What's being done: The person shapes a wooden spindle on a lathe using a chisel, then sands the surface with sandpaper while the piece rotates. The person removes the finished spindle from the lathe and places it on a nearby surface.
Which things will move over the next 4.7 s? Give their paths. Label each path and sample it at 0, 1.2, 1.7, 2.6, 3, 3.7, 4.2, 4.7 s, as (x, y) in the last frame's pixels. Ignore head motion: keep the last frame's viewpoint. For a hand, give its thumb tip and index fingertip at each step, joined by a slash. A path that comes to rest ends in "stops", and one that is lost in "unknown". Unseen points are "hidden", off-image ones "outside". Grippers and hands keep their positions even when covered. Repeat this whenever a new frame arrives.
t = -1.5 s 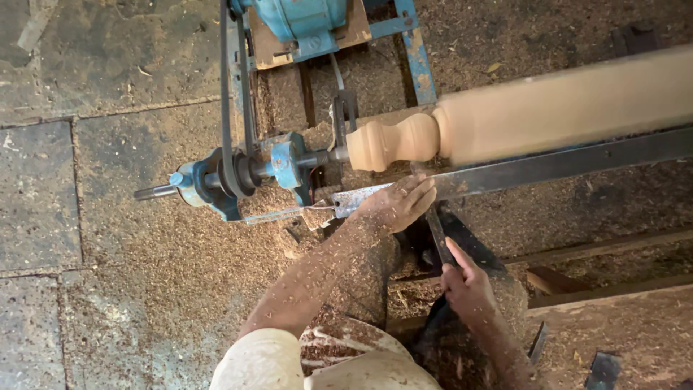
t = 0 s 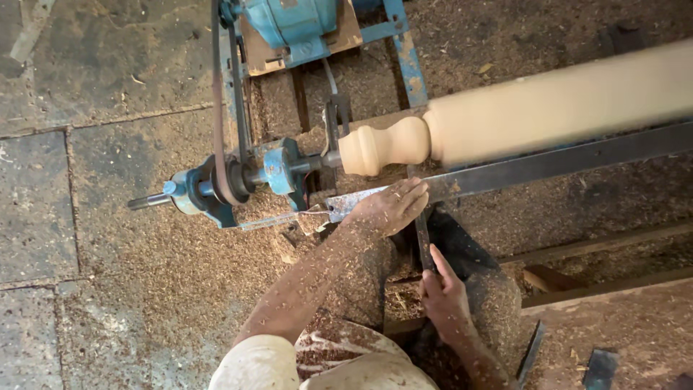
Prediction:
long metal chisel: (428, 258) (447, 248) (452, 242) (460, 227) (395, 266) (386, 270) (390, 264) (396, 258)
left hand: (407, 215)/(424, 194) (400, 211)/(420, 187) (409, 209)/(417, 184) (412, 212)/(411, 186) (368, 225)/(388, 205) (362, 223)/(378, 204) (365, 217)/(379, 202) (367, 216)/(378, 199)
right hand: (425, 273)/(431, 248) (447, 261)/(448, 231) (453, 256)/(449, 227) (464, 238)/(459, 215) (393, 281)/(397, 255) (382, 281)/(391, 255) (387, 277)/(395, 252) (394, 276)/(398, 250)

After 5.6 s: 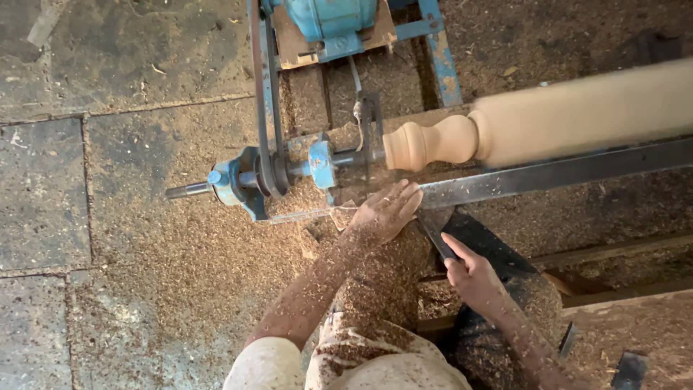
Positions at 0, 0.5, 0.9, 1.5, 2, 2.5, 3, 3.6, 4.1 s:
long metal chisel: (445, 249) (430, 260) (406, 268) (415, 263) (424, 260) (433, 254) (429, 254) (431, 254) (502, 301)
left hand: (415, 216)/(418, 192) (404, 215)/(418, 198) (395, 224)/(415, 205) (395, 221)/(414, 200) (395, 220)/(412, 197) (404, 217)/(411, 194) (399, 215)/(409, 194) (399, 216)/(407, 192) (398, 243)/(392, 226)
right hand: (448, 264)/(445, 236) (431, 276)/(433, 248) (402, 283)/(412, 259) (410, 279)/(420, 253) (422, 276)/(427, 248) (435, 270)/(433, 240) (429, 271)/(430, 244) (431, 270)/(430, 240) (507, 347)/(515, 317)

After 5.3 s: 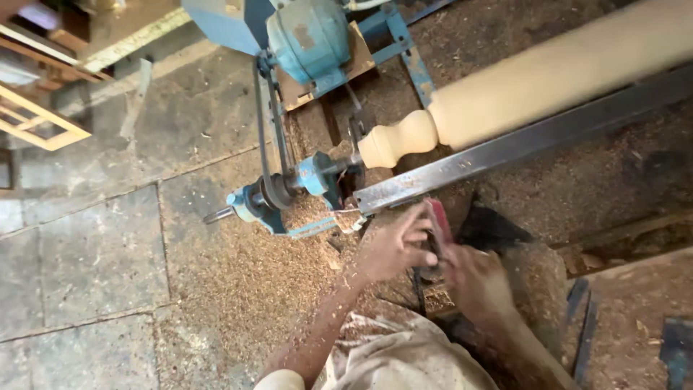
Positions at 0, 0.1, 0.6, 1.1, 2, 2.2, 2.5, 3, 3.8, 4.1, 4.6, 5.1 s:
red sandpaper strip: (439, 225) (411, 223) (369, 163) (371, 165) (373, 170) (374, 171) (373, 171) (375, 184) (390, 231) (387, 231) (385, 231) (381, 230)
left hand: (426, 248)/(419, 215) (404, 230)/(401, 210) (368, 145)/(363, 132) (373, 146)/(368, 137) (376, 151)/(367, 143) (380, 150)/(370, 144) (378, 151)/(368, 145) (373, 169)/(369, 154) (370, 163)/(367, 151) (370, 162)/(368, 151) (365, 163)/(365, 153) (364, 158)/(365, 147)
right hand: (459, 260)/(457, 261) (423, 254)/(424, 229) (376, 188)/(379, 170) (379, 191)/(383, 170) (377, 194)/(386, 174) (374, 193)/(386, 172) (378, 200)/(386, 173) (380, 197)/(380, 185) (381, 178)/(381, 176) (376, 177)/(382, 179) (373, 177)/(377, 175) (375, 178)/(376, 173)

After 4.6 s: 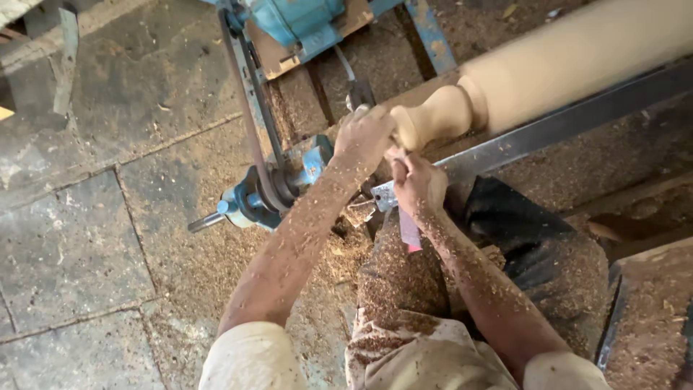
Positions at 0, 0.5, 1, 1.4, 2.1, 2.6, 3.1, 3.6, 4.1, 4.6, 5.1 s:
red sandpaper strip: (407, 218) (404, 216) (401, 217) (417, 205) (422, 207) (423, 196) (418, 208) (424, 199) (420, 197) (423, 200) (430, 190)
left hand: (387, 143)/(387, 132) (387, 138)/(388, 126) (395, 142)/(391, 127) (409, 128)/(407, 111) (402, 130)/(404, 116) (412, 127)/(416, 114) (401, 131)/(400, 121) (414, 129)/(416, 115) (415, 133)/(416, 112) (412, 121)/(409, 115) (437, 114)/(446, 77)
right hand: (396, 160)/(399, 157) (398, 161)/(399, 156) (402, 158)/(407, 160) (413, 150)/(418, 155) (412, 153)/(423, 161) (417, 151)/(425, 161) (409, 153)/(418, 161) (418, 149)/(430, 160) (415, 150)/(426, 161) (418, 147)/(425, 148) (438, 145)/(438, 152)

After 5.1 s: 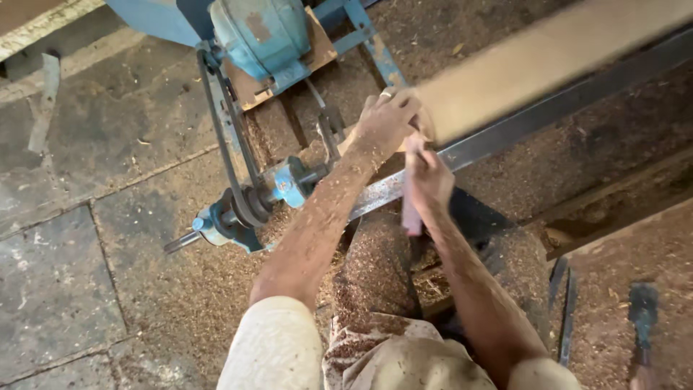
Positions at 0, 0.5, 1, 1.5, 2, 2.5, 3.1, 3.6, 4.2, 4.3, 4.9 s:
red sandpaper strip: (410, 198) (443, 255) (416, 181) (419, 173) (422, 175) (424, 173) (439, 162) (440, 161) (434, 164) (429, 165) (421, 168)
left hand: (413, 128)/(419, 95) (380, 94)/(369, 84) (400, 124)/(406, 128) (407, 119)/(418, 116) (404, 121)/(418, 117) (400, 125)/(409, 121) (417, 113)/(427, 107) (419, 115)/(429, 107) (406, 115)/(425, 106) (403, 116)/(422, 108) (401, 115)/(418, 108)
right hand: (416, 157)/(416, 164) (428, 210)/(421, 203) (416, 173)/(408, 162) (421, 163)/(413, 152) (417, 167)/(408, 156) (417, 167)/(407, 155) (439, 148)/(432, 133) (439, 148)/(431, 133) (426, 159)/(417, 146) (420, 164)/(411, 153) (409, 173)/(400, 163)

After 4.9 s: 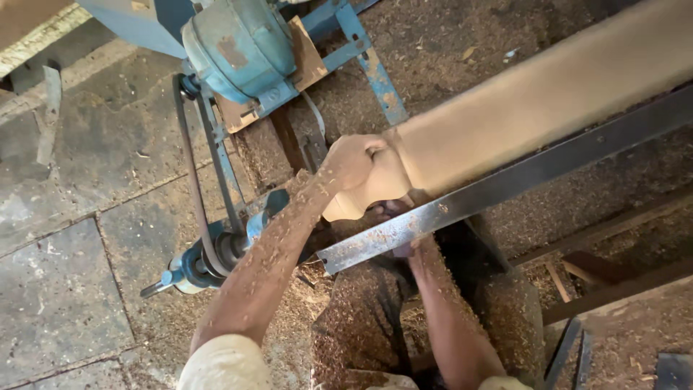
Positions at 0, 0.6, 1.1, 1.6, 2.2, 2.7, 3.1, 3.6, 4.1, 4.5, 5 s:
red sandpaper strip: (395, 208) (408, 205) (408, 203) (396, 208) (412, 239) (400, 218) (396, 222) (406, 187) (395, 164) (389, 173) (383, 180)
left hand: (369, 155)/(388, 147) (384, 156)/(396, 147) (381, 153)/(398, 144) (360, 163)/(377, 154) (395, 260)/(399, 219) (392, 165)/(390, 159) (398, 170)/(398, 163) (398, 168)/(389, 156) (388, 145)/(390, 128) (384, 152)/(388, 129) (383, 158)/(384, 129)
right hand: (384, 211)/(377, 197) (397, 200)/(389, 183) (399, 201)/(391, 182) (398, 230)/(383, 205) (428, 277)/(430, 263) (401, 205)/(407, 207) (406, 200)/(410, 206) (407, 202)/(412, 196) (392, 201)/(402, 172) (390, 204)/(401, 180) (384, 213)/(394, 190)

